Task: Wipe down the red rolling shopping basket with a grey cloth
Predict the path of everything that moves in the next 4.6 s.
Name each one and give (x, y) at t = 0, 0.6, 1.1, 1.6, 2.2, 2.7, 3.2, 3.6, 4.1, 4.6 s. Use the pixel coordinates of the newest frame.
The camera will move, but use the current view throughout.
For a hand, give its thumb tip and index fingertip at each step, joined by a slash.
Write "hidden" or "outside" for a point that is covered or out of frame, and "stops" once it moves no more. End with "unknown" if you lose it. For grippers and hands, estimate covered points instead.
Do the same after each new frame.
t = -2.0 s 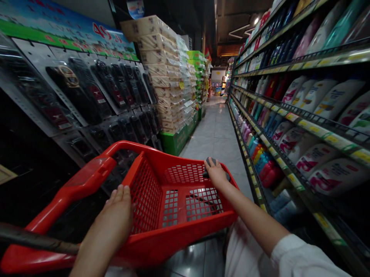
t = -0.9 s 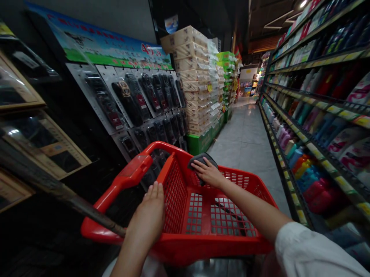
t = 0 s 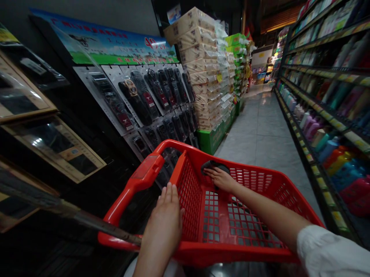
grey cloth: (214, 167) (214, 165) (213, 165) (186, 167) (184, 173) (186, 168) (191, 168) (197, 177) (197, 184) (189, 185)
left hand: (175, 208)/(174, 187) (176, 209)/(175, 187) (175, 206)/(175, 188) (167, 209)/(173, 187) (173, 205)/(174, 187) (174, 202)/(173, 187) (176, 202)/(174, 187) (174, 202)/(173, 187) (169, 205)/(174, 187) (168, 205)/(174, 186)
right hand: (211, 179)/(205, 180) (213, 176)/(206, 177) (207, 176)/(200, 175) (188, 174)/(184, 159) (191, 187)/(182, 171) (193, 178)/(184, 163) (193, 173)/(187, 163) (200, 182)/(192, 172) (196, 193)/(192, 178) (192, 196)/(183, 179)

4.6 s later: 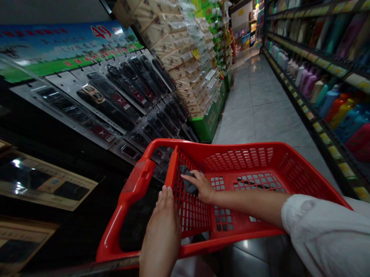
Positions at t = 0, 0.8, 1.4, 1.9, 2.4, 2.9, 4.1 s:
grey cloth: (188, 181) (187, 196) (196, 190) (197, 191) (199, 191) (188, 187) (180, 168)
left hand: (167, 211)/(170, 189) (168, 209)/(171, 187) (170, 210)/(170, 187) (169, 210)/(171, 187) (169, 206)/(169, 186) (168, 201)/(170, 183) (159, 171)/(162, 163)
right hand: (195, 190)/(181, 176) (193, 200)/(182, 194) (201, 195)/(194, 189) unknown

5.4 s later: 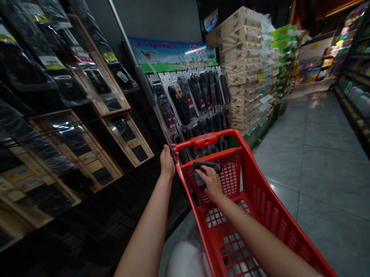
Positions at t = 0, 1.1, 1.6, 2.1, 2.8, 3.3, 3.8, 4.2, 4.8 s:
grey cloth: (205, 169) (209, 184) (207, 187) (205, 191) (217, 205) (209, 181) (223, 202) (211, 193) (225, 195)
red rolling shopping basket: (237, 212) (248, 214) (248, 217) (248, 217) (248, 216) stops
left hand: (168, 145)/(175, 146) (185, 167)/(178, 154) (185, 167)/(179, 155) (186, 167)/(179, 155) (186, 168)/(179, 156) (187, 168)/(180, 157) (188, 168)/(181, 157) (189, 167)/(182, 156) (190, 166)/(183, 154)
right hand: (208, 182)/(196, 169) (209, 195)/(198, 184) (209, 196)/(199, 185) (210, 196)/(199, 186) (216, 207)/(208, 205) (209, 185)/(202, 178) (221, 206)/(216, 207) (212, 198)/(205, 191) unknown

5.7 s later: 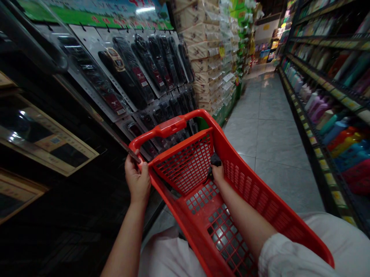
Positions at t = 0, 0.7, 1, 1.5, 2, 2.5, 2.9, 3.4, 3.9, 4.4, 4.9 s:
grey cloth: (215, 162) (221, 166) (215, 167) (205, 171) (187, 160) (198, 140) (168, 158) (178, 153) (198, 139) (174, 126) (161, 133)
red rolling shopping basket: (216, 195) (218, 198) (218, 199) (218, 201) (219, 196) (218, 197) (219, 199) (219, 198) (215, 197) (202, 194) (198, 191)
left hand: (147, 162)/(135, 150) (145, 162)/(136, 149) (146, 162)/(136, 150) (144, 164)/(135, 151) (144, 163)/(134, 151) (143, 164)/(133, 152) (141, 165)/(133, 153) (142, 164)/(132, 153) (142, 164)/(132, 152) (139, 167)/(128, 155) (138, 167)/(128, 155)
right hand: (212, 164)/(213, 160) (219, 170)/(219, 165) (211, 176)/(215, 164) (203, 181)/(201, 167) (184, 172)/(181, 156) (194, 154)/(185, 139) (169, 173)/(152, 164) (179, 166)/(168, 151) (196, 150)/(186, 140) (179, 130)/(167, 119) (162, 143)/(148, 135)

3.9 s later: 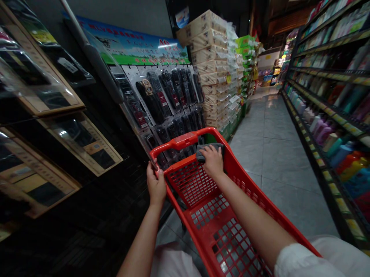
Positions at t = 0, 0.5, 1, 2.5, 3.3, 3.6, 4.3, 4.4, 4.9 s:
grey cloth: (208, 152) (190, 139) (177, 144) (212, 134) (175, 144) (170, 147) (193, 154) (193, 157) (197, 155)
red rolling shopping basket: (223, 206) (211, 202) (208, 198) (214, 196) (205, 195) (206, 195) (213, 198) stops
left hand: (161, 170)/(154, 159) (159, 172)/(151, 161) (158, 172)/(150, 161) (159, 168)/(152, 159) (159, 171)/(150, 162) (159, 172)/(147, 163) (161, 170)/(150, 162) (161, 170)/(151, 161) (162, 170)/(155, 160)
right hand: (206, 161)/(198, 152) (193, 143)/(185, 133) (177, 153)/(167, 145) (217, 142)/(212, 132) (173, 151)/(165, 142) (163, 155)/(152, 149) (196, 167)/(182, 159) (194, 170)/(180, 161) (197, 169)/(183, 159)

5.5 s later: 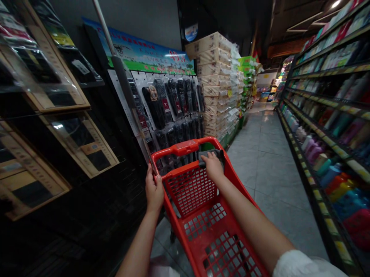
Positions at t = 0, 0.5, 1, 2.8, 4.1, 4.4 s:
grey cloth: (210, 157) (220, 145) (241, 183) (240, 200) (248, 204) (263, 240)
red rolling shopping basket: (211, 211) (216, 215) (219, 225) (220, 230) (220, 230) (216, 224)
left hand: (159, 175)/(151, 164) (159, 175)/(151, 164) (159, 175)/(152, 164) (192, 214)/(199, 207) (195, 211)/(200, 206) (195, 210)/(199, 204)
right hand: (209, 162)/(202, 156) (217, 152)/(211, 147) (239, 199)/(235, 199) (237, 216)/(233, 214) (257, 238)/(249, 231) outside

